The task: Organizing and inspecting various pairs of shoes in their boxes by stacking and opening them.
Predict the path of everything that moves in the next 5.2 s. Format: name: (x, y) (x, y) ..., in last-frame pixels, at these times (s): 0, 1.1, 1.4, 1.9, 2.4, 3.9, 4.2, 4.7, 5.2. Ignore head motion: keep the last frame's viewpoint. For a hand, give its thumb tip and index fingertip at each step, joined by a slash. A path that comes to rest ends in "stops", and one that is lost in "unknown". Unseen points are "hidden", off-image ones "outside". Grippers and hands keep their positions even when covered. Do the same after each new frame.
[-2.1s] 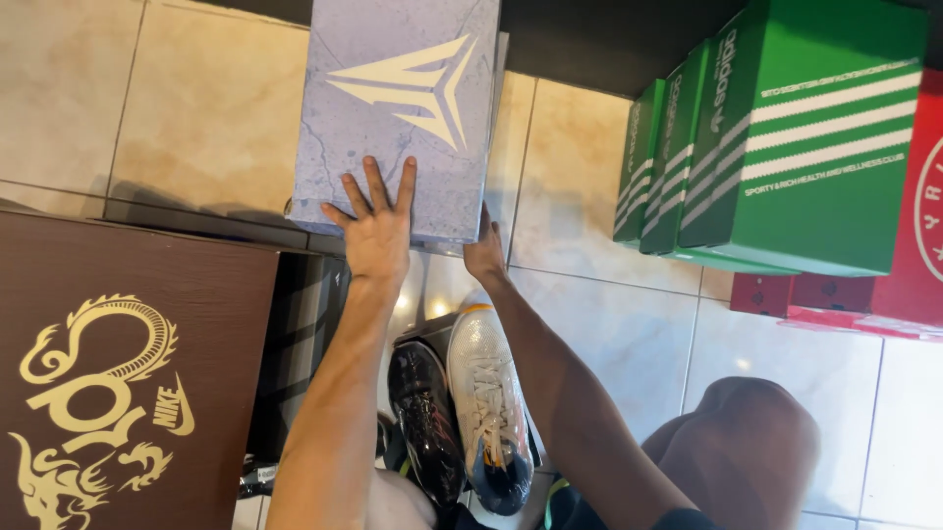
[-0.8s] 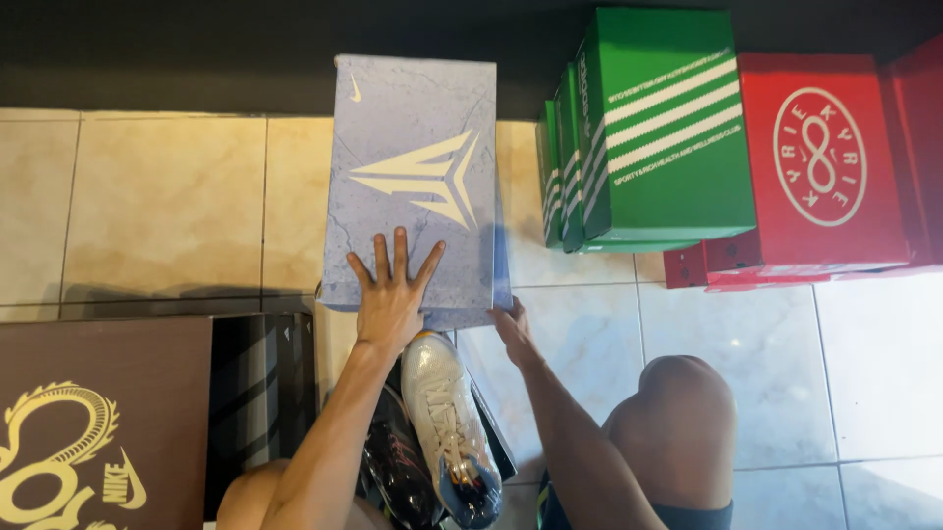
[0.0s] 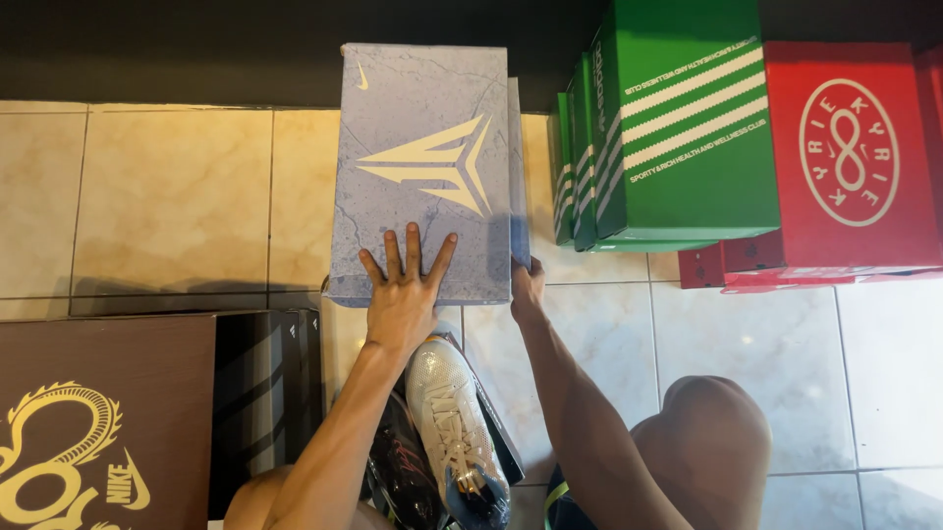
lavender Nike shoebox: (421, 172) (440, 181) (439, 186) (440, 174) stops
plastic-wrapped white sneaker with blue collar: (457, 430) (457, 430) (457, 430) (457, 430) (432, 447) (440, 265) (443, 163) (458, 139) (458, 131)
left hand: (425, 302)/(452, 238) (441, 296)/(480, 252) (445, 287)/(481, 246) (418, 342)/(404, 291) (365, 355)/(343, 335) (360, 312)/(334, 286) (387, 311)/(339, 262) (368, 320)/(344, 267) (360, 329)/(339, 279)
right hand: (511, 262)/(517, 254) (499, 290)/(530, 254) (502, 280)/(528, 245) (479, 390)/(510, 353) (421, 463)/(458, 410) (466, 346)/(492, 259) (432, 204)/(476, 142) (436, 161)/(480, 117) (436, 153)/(482, 109)

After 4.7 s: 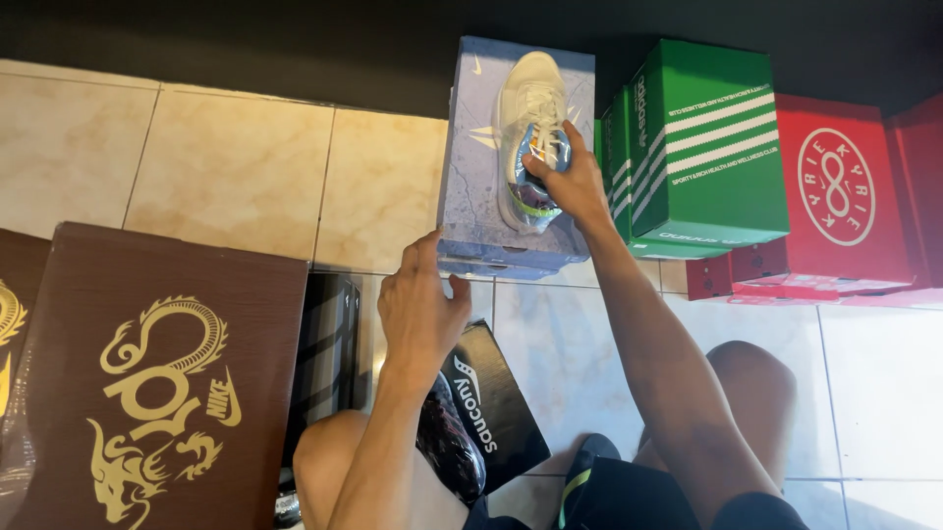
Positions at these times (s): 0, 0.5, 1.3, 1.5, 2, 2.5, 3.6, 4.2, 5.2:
plastic-wrapped white sneaker with blue collar: (533, 141) (535, 134) (699, 153) stops
black Saucony shoebox: (479, 409) (479, 409) (479, 409) (479, 433) (478, 440) (492, 417) (615, 425) outside outside
plastic-wrapped black sneaker with pink accents: (449, 439) (449, 439) (449, 439) (449, 439) (466, 443) (487, 424) (568, 469) outside outside
left hand: (453, 284)/(437, 236) (444, 291)/(430, 247) (434, 308)/(412, 277) (445, 367)/(417, 350) (480, 431)/(425, 392) (472, 399)/(437, 399) (492, 494)/(466, 420) (885, 378)/(790, 292) (563, 382)/(545, 344)
right hand: (518, 156)/(558, 123) (519, 149)/(560, 116) (510, 383)/(538, 348) (493, 449)/(520, 396) (494, 431)/(514, 399) (497, 435)/(520, 394) (611, 478)/(620, 390) (906, 433)/(895, 367) outside

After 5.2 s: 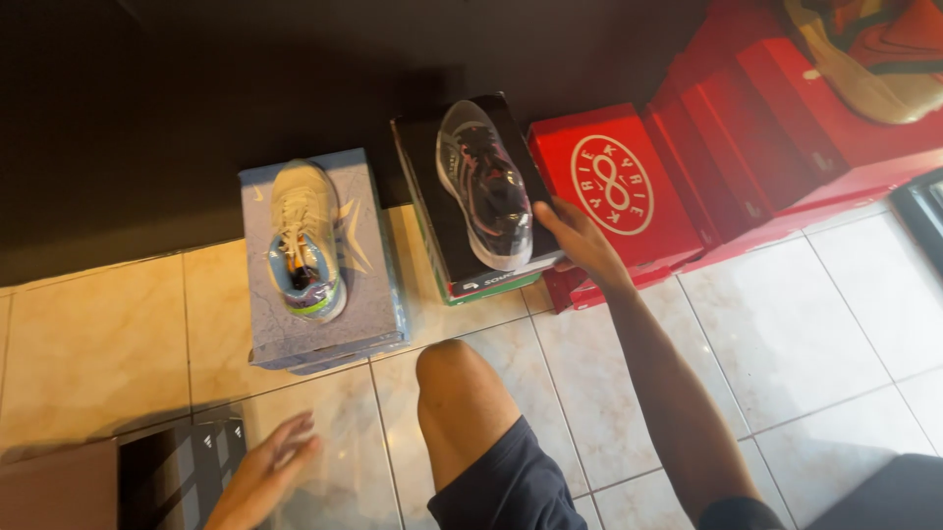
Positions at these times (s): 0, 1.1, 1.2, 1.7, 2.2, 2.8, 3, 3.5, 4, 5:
black Saucony shoebox: (471, 191) (455, 154) (460, 152) (460, 152) (460, 152) (460, 152) (460, 152) (460, 150) (452, 141) (447, 163)
plastic-wrapped black sneaker with pink accents: (485, 184) (460, 143) (463, 140) (463, 140) (463, 140) (463, 140) (463, 140) (459, 137) (453, 126) (452, 142)
left hand: (313, 446)/(309, 417) (292, 508)/(266, 482) (292, 508)/(265, 482) (294, 506)/(267, 481) (296, 501)/(269, 474) (296, 499)/(270, 473) (297, 495)/(272, 469) (296, 490)/(271, 468) (299, 483)/(274, 462) (288, 484)/(264, 465)
right hand: (540, 210)/(552, 210) (511, 194)/(535, 178) (515, 205)/(546, 185) (502, 265)/(542, 243) (482, 276)/(528, 263) (489, 278)/(518, 276) (498, 254)/(542, 260) (483, 229)/(494, 179) (483, 218)/(489, 171) (479, 199)/(531, 156)

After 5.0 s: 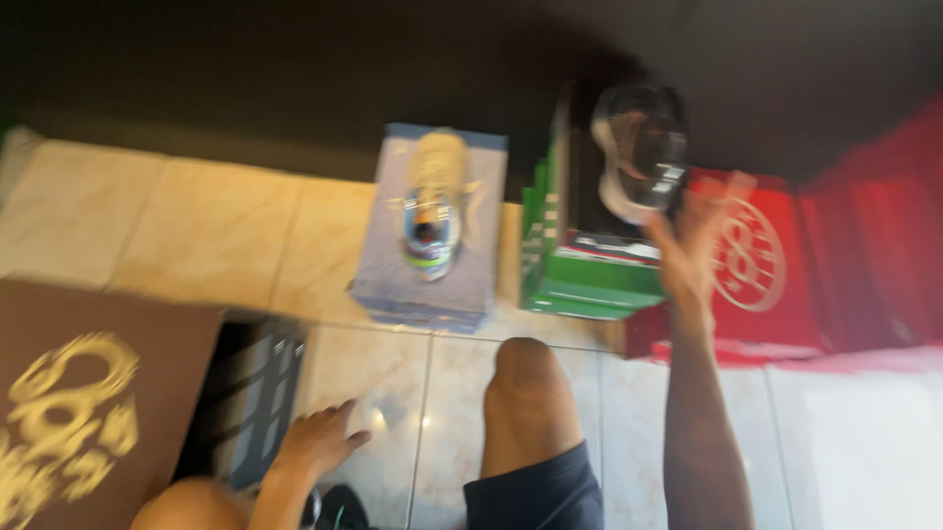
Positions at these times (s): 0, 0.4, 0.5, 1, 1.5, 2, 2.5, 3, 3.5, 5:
brown Nike shoebox with gold dragon: (81, 412) (81, 412) (81, 412) (81, 412) (179, 393) (184, 376) (130, 380) (81, 374) (29, 359) outside
stack of dark grey striped Adidas shoeboxes: (243, 397) (243, 397) (243, 397) (243, 397) (243, 397) (276, 404) (252, 377) (236, 369) (224, 355) (196, 374)
left hand: (365, 435)/(348, 408) (373, 444)/(356, 414) (373, 446)/(355, 414) outside (139, 514)/outside (185, 476)/(147, 494) (137, 483)/(99, 497) (61, 492)/(33, 504) (8, 481)/outside outside
right hand: (651, 226)/(731, 195) (434, 358)/(442, 330) (400, 403)/(402, 372) (307, 415)/(292, 396) (261, 244)/(269, 254) (298, 349)/(297, 320) (255, 356)/(258, 323) (230, 364)/(254, 327) (203, 358)/(228, 320) (311, 367)/(309, 358)

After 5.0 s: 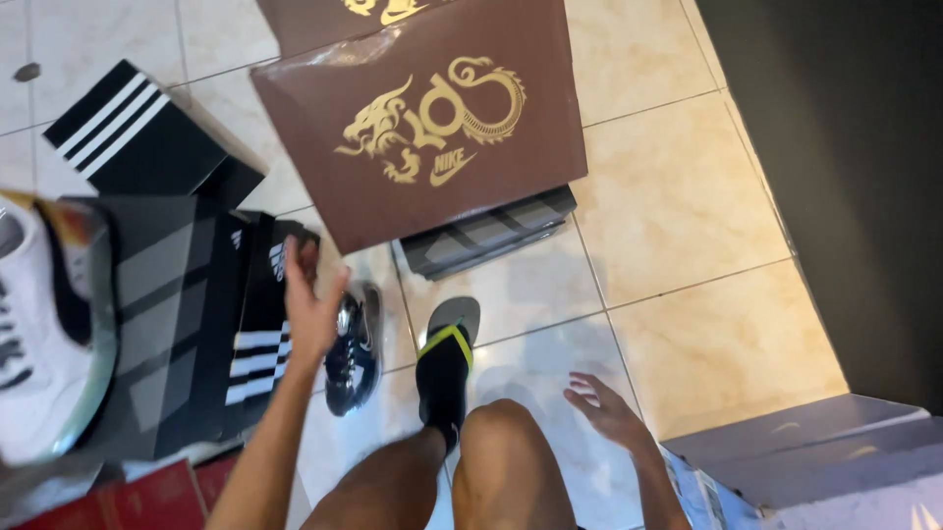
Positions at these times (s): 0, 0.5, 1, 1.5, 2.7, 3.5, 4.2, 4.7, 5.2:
brown Nike shoebox with gold dragon: (427, 118) (476, 233) (550, 187) (842, 233) (810, 470) (838, 460) (908, 440) (874, 435) (874, 435)
brown Nike shoebox with gold dragon: (361, 18) (361, 18) (361, 18) (361, 18) (361, 18) (361, 18) (361, 18) (529, 110) (528, 113)
left hand: (347, 272)/(295, 244) (389, 288)/(365, 251) (451, 200)/(440, 140) (723, 207)/(666, 181) (714, 479)/(693, 454) (733, 454)/(703, 432) (807, 436)/(804, 419) (445, 130)/(407, 122) (426, 151)/(429, 163)
right hand: (572, 395)/(573, 377) (600, 256)/(617, 228) (696, 255)/(702, 236) outside (734, 529)/outside (788, 521)/outside (800, 503)/(863, 529) (703, 504)/(715, 497) (693, 499)/(709, 487)

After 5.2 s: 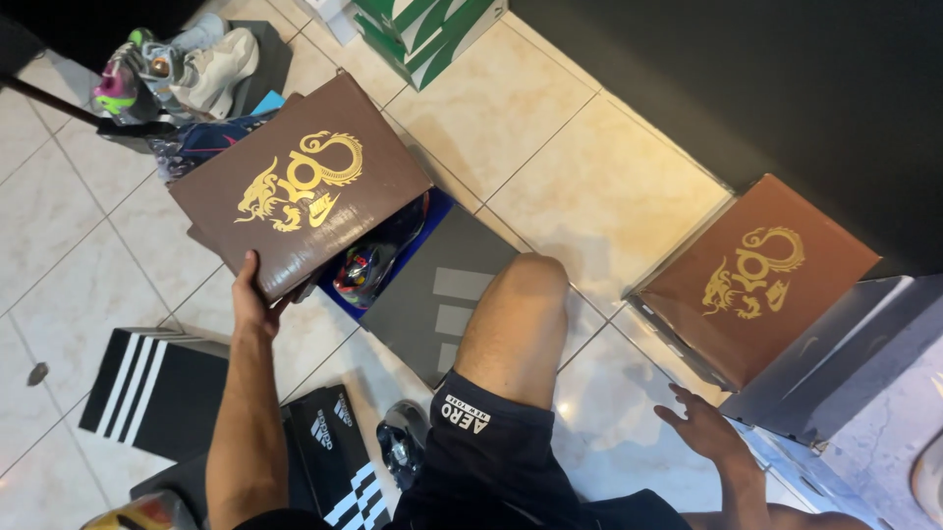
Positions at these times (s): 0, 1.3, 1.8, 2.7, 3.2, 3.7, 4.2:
brown Nike shoebox with gold dragon: (299, 184) (316, 172) (599, 201) (685, 349) (785, 329) (795, 313) (809, 314)
left hand: (248, 254)/(266, 257) (236, 258)/(256, 236) (458, 187)/(472, 179) (713, 182)/(690, 185) (755, 403)/(727, 311) (740, 372)/(729, 290) (761, 365)/(757, 285)
right hand: (661, 410)/(672, 390) (662, 412)/(670, 386) (897, 407)/(847, 341) (757, 477)/(759, 444) (820, 423)/(788, 420) (817, 409)/(830, 404) (829, 406)/(843, 401)

